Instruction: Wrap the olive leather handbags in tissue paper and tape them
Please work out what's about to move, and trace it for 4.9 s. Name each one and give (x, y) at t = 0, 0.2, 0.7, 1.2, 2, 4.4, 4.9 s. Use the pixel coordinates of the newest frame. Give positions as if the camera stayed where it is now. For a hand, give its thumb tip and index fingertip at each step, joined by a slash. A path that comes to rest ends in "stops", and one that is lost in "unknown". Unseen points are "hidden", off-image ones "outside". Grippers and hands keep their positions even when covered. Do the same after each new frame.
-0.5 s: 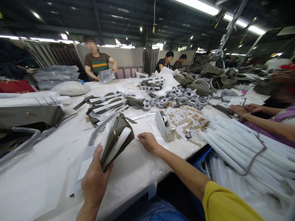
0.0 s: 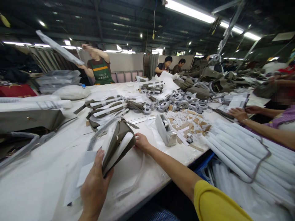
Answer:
olive leather handbag with white padding: (112, 146) (112, 154) (115, 155) (114, 155) (117, 164) (120, 162) (120, 162)
white tissue paper strip: (141, 169) (141, 170) (139, 174) (144, 178) (132, 152) (134, 141) (135, 148)
left hand: (109, 166)/(101, 151) (112, 168)/(115, 152) (117, 168)/(122, 151) (115, 165)/(117, 148) (124, 176)/(132, 163) unknown

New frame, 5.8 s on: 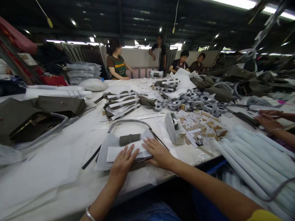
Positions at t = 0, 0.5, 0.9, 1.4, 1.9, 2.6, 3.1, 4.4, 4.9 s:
white tissue paper strip: (147, 140) (147, 140) (148, 141) (151, 159) (154, 173) (149, 154) (147, 145) (149, 146) (149, 147)
left hand: (129, 158)/(138, 149) (138, 163)/(139, 150) (142, 160)/(146, 148) (141, 159)/(147, 149) (140, 159)/(147, 148) (141, 159)/(147, 149) (141, 160)/(147, 150) (140, 159)/(147, 149) (147, 159)/(148, 148)
right hand: (145, 161)/(142, 144) (150, 160)/(142, 146) (149, 159)/(142, 145) (155, 185)/(149, 174) (161, 190)/(155, 190) (139, 142)/(141, 138) (154, 162)/(147, 153) (152, 156)/(147, 153) (152, 156)/(147, 152)

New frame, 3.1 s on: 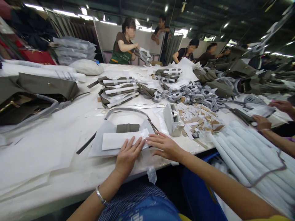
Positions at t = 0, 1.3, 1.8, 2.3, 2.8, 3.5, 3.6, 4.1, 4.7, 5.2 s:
white tissue paper strip: (145, 135) (146, 137) (146, 137) (149, 155) (150, 161) (144, 140) (144, 140) (144, 134) (145, 133) (147, 134)
right hand: (151, 153)/(145, 143) (149, 146)/(144, 143) (149, 146)/(144, 142) (154, 171)/(145, 167) (157, 179)/(147, 179) (143, 133)/(141, 134) (142, 133)/(142, 134) (142, 131)/(142, 125) (180, 116)/(179, 118) (182, 112)/(178, 115)

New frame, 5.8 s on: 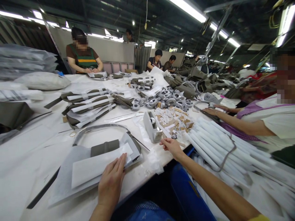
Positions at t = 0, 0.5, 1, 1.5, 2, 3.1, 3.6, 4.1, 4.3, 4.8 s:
piece of clear tape: (161, 143) (141, 154) (124, 153) (124, 151) (124, 147) stops
left hand: (120, 168)/(126, 154) (120, 168)/(123, 155) (121, 167)/(125, 157) stops
right hand: (160, 140)/(160, 144) (142, 155)/(144, 154) (123, 152)/(125, 149) (122, 152)/(122, 144) (121, 145)/(122, 140) (117, 142)/(117, 141) (120, 138)/(118, 138) (122, 139)/(120, 140) (120, 136)/(118, 137) (115, 149)/(120, 142)

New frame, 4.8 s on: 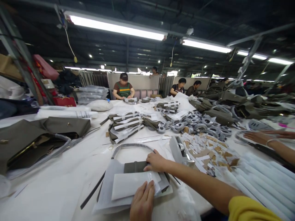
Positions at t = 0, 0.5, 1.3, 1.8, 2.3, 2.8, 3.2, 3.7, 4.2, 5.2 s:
olive leather handbag with white padding: (134, 182) (134, 182) (136, 178) (129, 171) (130, 168) (130, 167) (129, 166) (129, 166) (127, 166) (123, 164)
white tissue paper strip: (155, 177) (154, 175) (153, 172) (145, 157) (145, 153) (145, 152) (145, 152) (144, 151) (142, 150) (136, 147)
white tissue paper strip: hidden hidden hidden hidden hidden (167, 163) (167, 163) (164, 156) (166, 142) outside
left hand: (146, 195)/(154, 186) (146, 197)/(154, 184) (121, 203)/(130, 186) (118, 194)/(121, 179) (120, 191)/(121, 176) (119, 190)/(120, 175) (120, 187)/(121, 174) (119, 186)/(120, 173) (118, 186)/(118, 173) (116, 185)/(113, 171)
right hand: (144, 171)/(147, 164) (159, 203)/(151, 180) (152, 206)/(152, 201) (162, 190)/(157, 182) (178, 179)/(175, 178) (160, 192)/(159, 177) (161, 149)/(157, 145) (158, 159)/(157, 159) (169, 127)/(165, 129) outside

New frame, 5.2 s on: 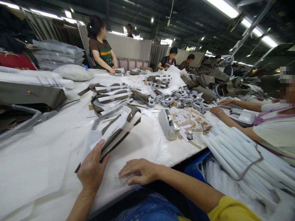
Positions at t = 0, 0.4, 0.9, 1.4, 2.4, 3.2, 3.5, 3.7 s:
olive leather handbag with white padding: (113, 134) (114, 133) (114, 133) (114, 132) (115, 136) (115, 121) (130, 132) (131, 137)
white tissue paper strip: (125, 118) (127, 118) (126, 118) (126, 117) (127, 120) (129, 102) (146, 120) (149, 123)
white tissue paper strip: (125, 181) (143, 173) (139, 154) (138, 157) (139, 142) (136, 138) (142, 144) (144, 146)
left hand: (107, 152)/(102, 140) (107, 152)/(102, 140) (106, 152)/(102, 140) (106, 151)/(101, 141) (105, 152)/(103, 142) (105, 140)/(100, 126) (116, 149)/(122, 137) (118, 154)/(126, 144)
right hand: (128, 182)/(122, 179) (164, 153)/(157, 151) (143, 141)/(136, 143) (134, 146)/(130, 136) (142, 160)/(136, 146) (119, 161)/(121, 144) (120, 162)/(118, 146) (119, 154)/(114, 143)

